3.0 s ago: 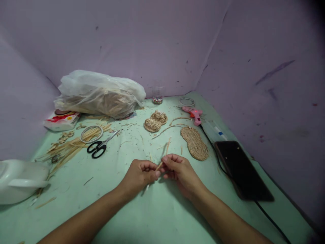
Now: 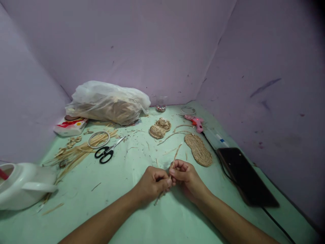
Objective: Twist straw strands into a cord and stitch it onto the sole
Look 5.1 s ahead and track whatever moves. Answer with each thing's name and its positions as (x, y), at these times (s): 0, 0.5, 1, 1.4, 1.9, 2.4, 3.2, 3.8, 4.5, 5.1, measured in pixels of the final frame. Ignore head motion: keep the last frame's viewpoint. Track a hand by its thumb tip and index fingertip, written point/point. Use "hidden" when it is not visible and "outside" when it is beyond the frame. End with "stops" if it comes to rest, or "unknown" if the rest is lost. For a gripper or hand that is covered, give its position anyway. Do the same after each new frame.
twisted straw cord: (170, 172) (207, 166) (167, 176) (167, 178) (164, 185) (164, 187) (165, 191) (164, 184) (161, 177) (154, 169)
right hand: (171, 171)/(175, 172) (206, 172)/(200, 180) (168, 177)/(169, 178) (166, 179)/(168, 180) (159, 189)/(164, 186) (161, 177)/(159, 186) (161, 190)/(157, 191) (161, 186)/(157, 188) (160, 188)/(159, 191) (159, 190)/(155, 187)

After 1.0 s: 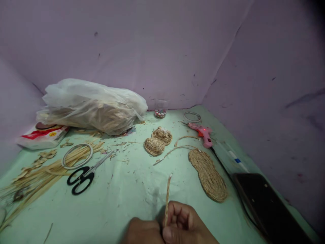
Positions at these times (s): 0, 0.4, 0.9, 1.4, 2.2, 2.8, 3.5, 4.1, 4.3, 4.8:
twisted straw cord: (166, 222) (165, 237) outside outside outside outside (155, 232) (146, 218) stops
left hand: outside (155, 213)/(150, 234) (148, 199)/(149, 210) (146, 194)/(147, 203) (146, 194)/(145, 203) (148, 198)/(148, 207) (154, 212)/(148, 224) (144, 195)/(141, 207) stops
right hand: (166, 239)/(169, 229) outside/(166, 235) outside (154, 241)/outside outside outside outside outside outside outside

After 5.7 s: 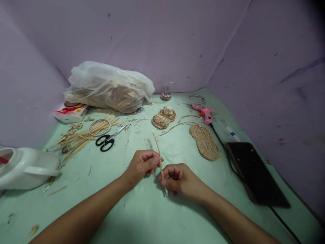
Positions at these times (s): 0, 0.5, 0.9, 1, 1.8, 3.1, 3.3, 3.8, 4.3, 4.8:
twisted straw cord: (161, 163) (159, 162) (159, 162) (159, 162) (160, 163) (152, 164) (146, 148) (157, 167) (156, 173) (156, 174)
twisted straw cord: (178, 124) (178, 124) (178, 124) (178, 124) (178, 124) (184, 128) (166, 159) (157, 168) (159, 173) (159, 174)
left hand: (160, 157)/(160, 163) (162, 160)/(157, 165) (161, 160)/(157, 165) (161, 160)/(157, 166) (162, 159)/(158, 164) (155, 154)/(152, 162) (150, 147)/(148, 154) (162, 161)/(161, 169) (160, 171)/(163, 176) (161, 172)/(164, 177)
right hand: (161, 184)/(161, 184) (161, 184)/(160, 184) (161, 184)/(162, 184) (161, 184)/(161, 184) (161, 185)/(163, 186) (198, 123)/(193, 122) (185, 133)/(180, 132) (169, 144)/(164, 141) (168, 145)/(160, 149) (168, 144)/(162, 148)

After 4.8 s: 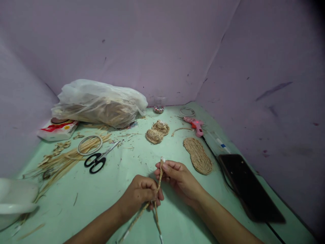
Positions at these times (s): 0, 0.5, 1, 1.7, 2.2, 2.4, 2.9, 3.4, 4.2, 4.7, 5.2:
twisted straw cord: (151, 199) (157, 193) (159, 195) (162, 185) (151, 172) (151, 174) (133, 160) (121, 161) (124, 164) stops
twisted straw cord: (155, 201) (160, 199) (162, 200) (163, 188) (153, 173) (153, 174) (135, 161) (122, 161) (124, 164) stops
flat woven straw sole: (198, 155) (198, 155) (198, 155) (198, 155) (198, 155) (198, 155) (198, 155) (194, 150) (158, 182) (166, 197) (165, 205)
left hand: (157, 196)/(161, 202) (160, 185)/(161, 185) (166, 187)/(167, 200) (165, 192)/(162, 205) (151, 176)/(150, 186) (151, 177)/(151, 186) (134, 164)/(135, 169) (115, 162)/(115, 169) (146, 171)/(143, 160) (146, 173)/(151, 176) (144, 169)/(146, 166)
right hand: (163, 164)/(157, 168) (166, 162)/(160, 162) (171, 156)/(168, 156) (174, 153)/(172, 152) (174, 156)/(173, 156) (174, 156)/(172, 157) (173, 159)/(171, 158) (192, 153)/(195, 143) (166, 195)/(161, 161) (170, 179)/(164, 177) (171, 180)/(167, 185)

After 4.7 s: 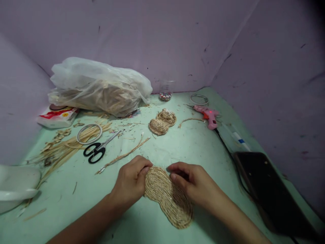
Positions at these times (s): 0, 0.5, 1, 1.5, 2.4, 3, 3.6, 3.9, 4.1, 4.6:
twisted straw cord: (122, 157) (122, 157) (124, 155) (122, 156) (152, 168) (153, 168) (153, 170) (153, 169) (152, 173) (152, 174)
twisted straw cord: (122, 157) (122, 157) (125, 156) (123, 156) (151, 170) (151, 169) (151, 172) stops
flat woven straw sole: (168, 196) (166, 202) stops
left hand: (147, 168)/(153, 171) (144, 163)/(147, 159) (124, 158)/(125, 159) (123, 155)/(122, 159) (145, 168)/(148, 174) (145, 169)/(148, 175) (147, 172)/(147, 177) (146, 169)/(147, 174) (146, 172)/(147, 178) (146, 174)/(146, 180)
right hand: (173, 176)/(167, 173) (175, 177)/(170, 182) (174, 177)/(171, 182) (174, 176)/(172, 181) (172, 172)/(172, 174) (174, 170)/(170, 165) (172, 171)/(168, 169) (170, 174)/(167, 172) (171, 177)/(168, 177) (177, 166)/(182, 165)

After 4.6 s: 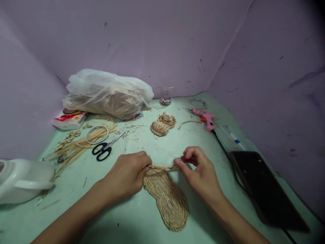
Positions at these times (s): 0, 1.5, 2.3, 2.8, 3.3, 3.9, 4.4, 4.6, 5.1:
twisted straw cord: (154, 167) (155, 166) (165, 166) (161, 169) (162, 173) (158, 179) (157, 179) (159, 177) (159, 173)
twisted straw cord: (152, 167) (148, 164) (154, 172) (152, 175) (154, 180) (152, 184) (148, 188) (145, 185) (147, 184)
left hand: (148, 168)/(149, 174) (149, 163)/(154, 165) (157, 171)/(157, 178) (159, 173)/(158, 179) (153, 176)/(158, 174) (152, 181)/(154, 187) (150, 178)/(150, 182) (149, 176)/(149, 179) (150, 172)/(149, 177)
right hand: (176, 162)/(180, 160) (164, 170)/(163, 171) (165, 169)/(161, 168) (163, 170)/(157, 176) (161, 173)/(160, 183) (156, 180)/(155, 188) (168, 174)/(163, 170) (172, 180)/(167, 174) (175, 171)/(168, 173)

